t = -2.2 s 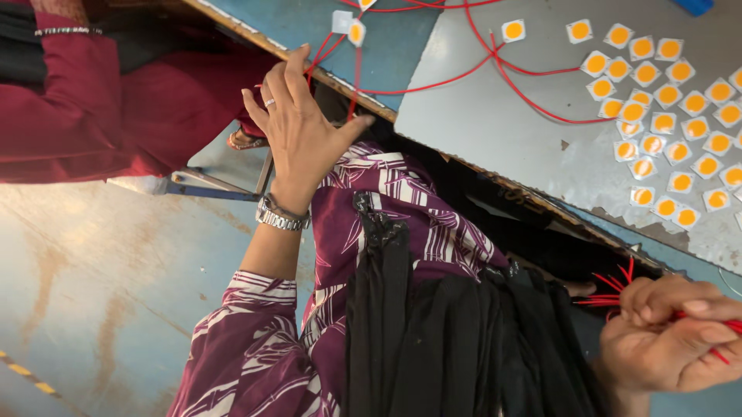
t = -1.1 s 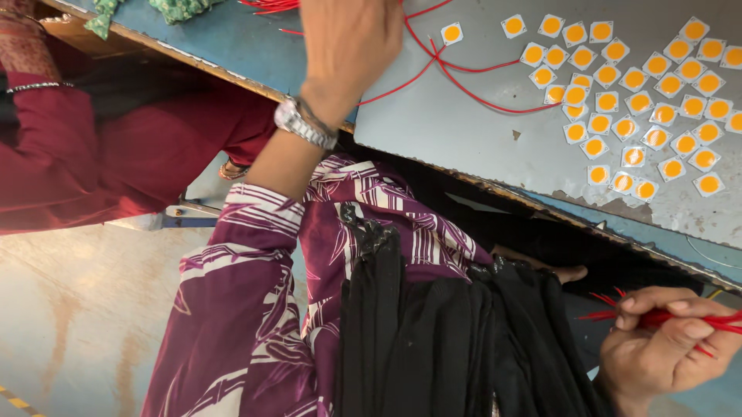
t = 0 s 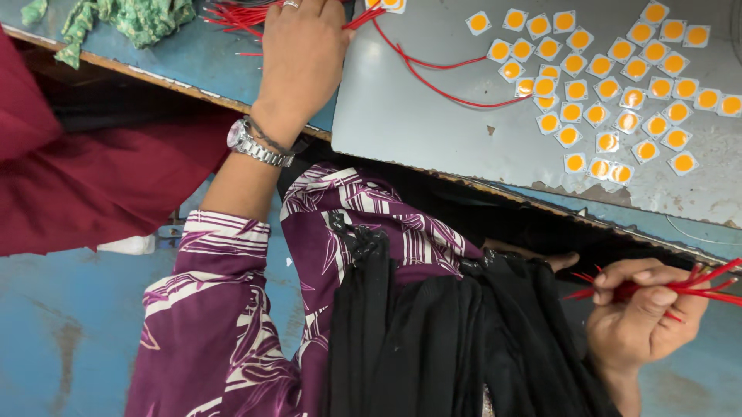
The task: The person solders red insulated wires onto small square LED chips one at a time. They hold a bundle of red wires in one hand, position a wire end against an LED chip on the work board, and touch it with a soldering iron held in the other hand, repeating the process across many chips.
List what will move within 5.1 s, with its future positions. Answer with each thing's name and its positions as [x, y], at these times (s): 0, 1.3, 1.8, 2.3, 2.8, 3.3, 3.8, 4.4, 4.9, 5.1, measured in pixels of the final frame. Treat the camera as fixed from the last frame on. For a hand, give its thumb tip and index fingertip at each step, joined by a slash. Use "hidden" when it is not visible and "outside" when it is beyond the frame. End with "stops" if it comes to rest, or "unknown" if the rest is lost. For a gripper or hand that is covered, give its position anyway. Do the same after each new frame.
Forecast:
bunch of LED chips with red leads: [354, 21] [299, 40] [393, 53] [404, 87] [372, 84] [365, 86] [373, 87] [399, 83] [405, 86] [370, 90]
left hand: [349, 38]/[336, 29] [287, 46]/[285, 46] [390, 67]/[387, 49] [415, 96]/[408, 87] [363, 87]/[372, 77] [363, 95]/[360, 86] [376, 88]/[359, 93] [422, 99]/[414, 63] [441, 132]/[437, 90] [479, 131]/[481, 108]
right hand: [664, 286]/[649, 279] [659, 289]/[641, 282] [654, 289]/[634, 281] [658, 289]/[636, 284] [664, 296]/[645, 286] [660, 292]/[642, 283] [660, 292]/[641, 283] [663, 296]/[644, 286] [658, 293]/[637, 286] [656, 293]/[634, 284]

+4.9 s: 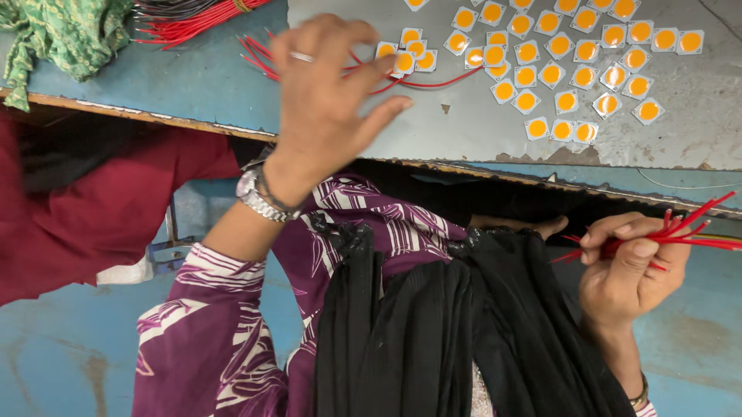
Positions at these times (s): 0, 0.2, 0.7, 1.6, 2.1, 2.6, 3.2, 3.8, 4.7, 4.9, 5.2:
bundle of red wires: [645, 241] [640, 241] [644, 240] [622, 233] [641, 242] [672, 250] [637, 297] [357, 132] [238, 149] [356, 211] [381, 245]
bunch of LED chips with red leads: [354, 70] [318, 80] [318, 80] [352, 62] [332, 15] outside stops
left hand: [399, 111]/[386, 69] [438, 104]/[436, 80] outside/[402, 1] [341, 80]/[336, 80] [319, 27]/[322, 25] [450, 39]/outside [479, 79]/[480, 29] [359, 177]/[369, 144] [255, 152]/[278, 171] [369, 249]/[388, 220] [394, 269]/[415, 241]
right hand: [644, 243]/[625, 239] [642, 243]/[621, 237] [643, 242]/[623, 240] [624, 235]/[604, 234] [645, 243]/[622, 238] [678, 254]/[651, 245] [633, 302]/[610, 282] [347, 149]/[349, 128] [374, 240]/[393, 151] [397, 270]/[449, 186] [437, 312]/[547, 238]

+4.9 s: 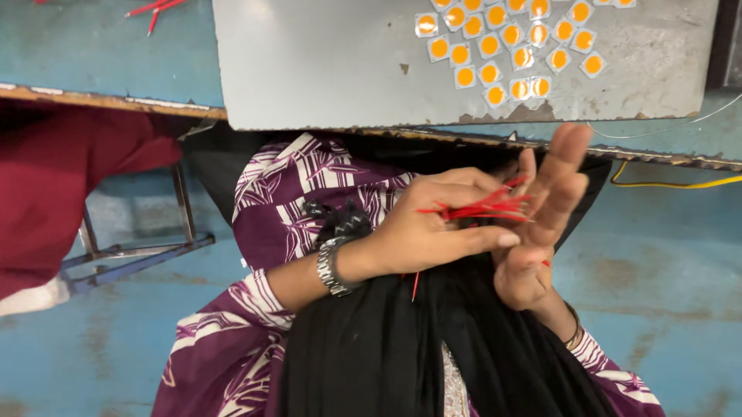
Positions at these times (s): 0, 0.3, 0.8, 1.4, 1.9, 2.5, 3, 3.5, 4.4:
bundle of red wires: [475, 211] [486, 238] [82, 149] [348, 81] [358, 107] [367, 112] [368, 121] [378, 125] [381, 121]
yellow and blue soldering iron: hidden hidden hidden hidden hidden outside [543, 45] [525, 75] [633, 137]
square yellow LED chip: [466, 76] [466, 76] [466, 76] [466, 76] [466, 76] [466, 76] [463, 74] [451, 94] [456, 92]
single red wire: hidden hidden [134, 5] outside stops
left hand: [499, 244]/[509, 216] [507, 258]/[522, 231] [196, 165]/[174, 146] [394, 86]/[381, 77] [413, 110]/[408, 96] [425, 109]/[418, 94] [426, 115]/[419, 101] [420, 127]/[410, 124] [424, 123]/[424, 109]
right hand: [530, 260]/[580, 183] [567, 291]/[660, 219] [590, 218]/[664, 143] outside outside outside [479, 84]/[514, 63] [461, 108]/[498, 86] [673, 141]/[666, 118]

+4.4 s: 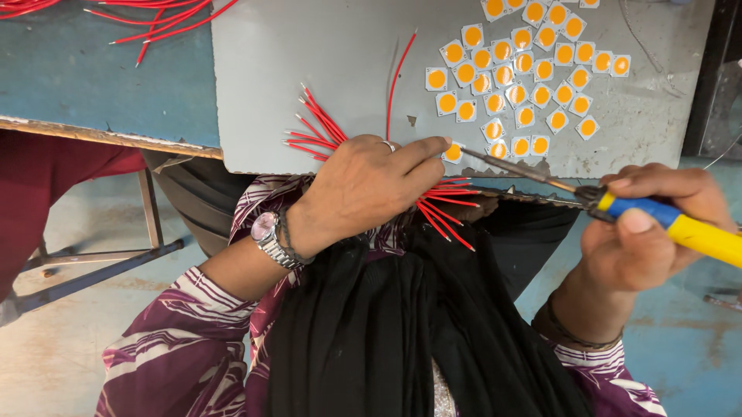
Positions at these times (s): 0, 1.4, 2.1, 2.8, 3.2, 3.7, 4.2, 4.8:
bundle of red wires: [377, 171] [386, 163] [373, 142] [380, 140] [383, 140] [382, 141] [382, 142] [375, 143]
yellow and blue soldering iron: [614, 208] [685, 200] [574, 218] [596, 211] [569, 217] [559, 235] [567, 228] [578, 226]
left hand: [419, 175]/[420, 164] [420, 180]/[431, 158] [423, 177]/[430, 153] [435, 182]/[434, 150] [432, 181]/[437, 149] [425, 177]/[433, 148] stops
right hand: [651, 221]/[644, 193] [701, 221]/[698, 187] [589, 231]/[593, 208] [610, 220]/[620, 196] [574, 225]/[587, 201] [552, 238]/[571, 217] [568, 238]/[580, 213] [585, 238]/[592, 214]

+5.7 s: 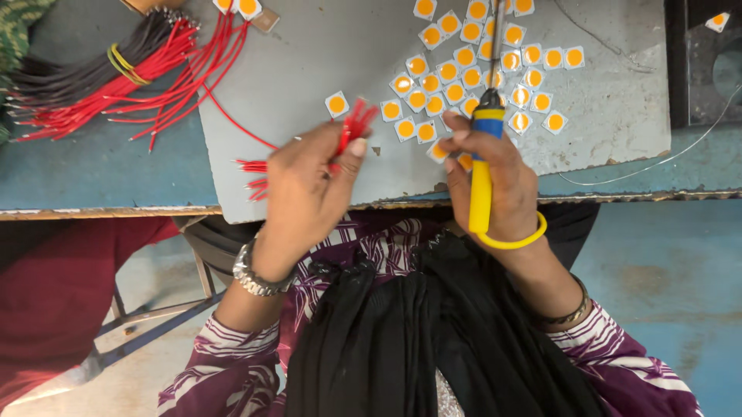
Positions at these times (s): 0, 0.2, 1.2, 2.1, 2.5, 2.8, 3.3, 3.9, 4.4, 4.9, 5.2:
bundle of red wires: [313, 156] [327, 152] [346, 176] [354, 172] [356, 172] [356, 172] [358, 171] [362, 170] stops
yellow and blue soldering iron: [488, 119] [499, 114] [474, 130] [573, 218] [556, 216] [544, 226] [560, 223] [555, 209] [564, 215] stops
square yellow LED chip: [439, 151] [436, 153] [431, 163] stops
left hand: [362, 146]/[359, 134] [387, 143]/[376, 146] [406, 192]/[395, 176] [412, 191]/[413, 164] [416, 195]/[415, 167] [415, 192]/[416, 164] [414, 190]/[415, 165] [421, 194]/[417, 164] stops
right hand: [452, 159]/[466, 137] [446, 153]/[472, 130] [434, 169]/[453, 148] [586, 221]/[599, 205] [548, 214]/[563, 199] [528, 218]/[546, 211] [545, 215]/[557, 198] [549, 207]/[566, 194] [561, 212]/[573, 200] stops

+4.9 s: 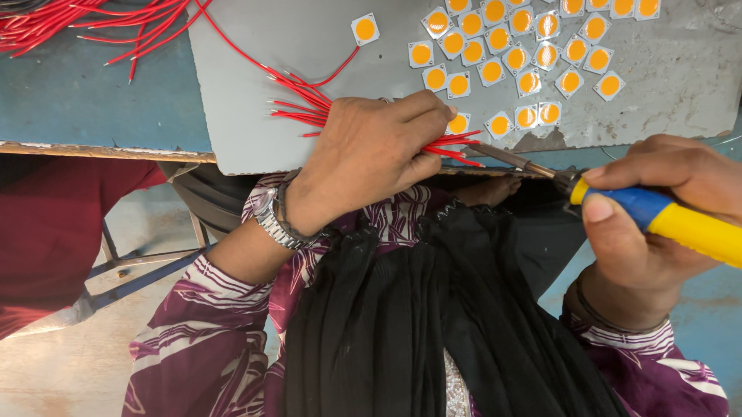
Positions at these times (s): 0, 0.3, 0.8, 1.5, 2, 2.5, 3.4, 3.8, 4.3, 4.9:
bundle of red wires: [373, 126] [374, 126] [374, 126] [375, 126] [374, 126] [372, 127] [241, 88] [233, 86] [222, 80] [353, 126]
yellow and blue soldering iron: [591, 195] [590, 193] [595, 191] [604, 187] [590, 190] [610, 183] outside outside outside [590, 113]
square yellow LED chip: [458, 123] [458, 122] [459, 121] [461, 121] [460, 121] [458, 122] outside outside outside outside
left hand: [438, 163]/[437, 124] [438, 161]/[436, 124] [442, 163]/[436, 127] [443, 161]/[437, 124] [441, 164]/[436, 125] [439, 163]/[436, 125] [287, 68]/[273, 66] [275, 55]/[277, 72] [297, 67]/[294, 99] [414, 143]/[410, 129]
right hand: [588, 189]/[603, 179] [589, 190]/[604, 175] [588, 193]/[606, 174] [597, 192]/[615, 177] [590, 183]/[607, 171] [624, 173]/[620, 167] outside outside outside [546, 135]/[559, 113]

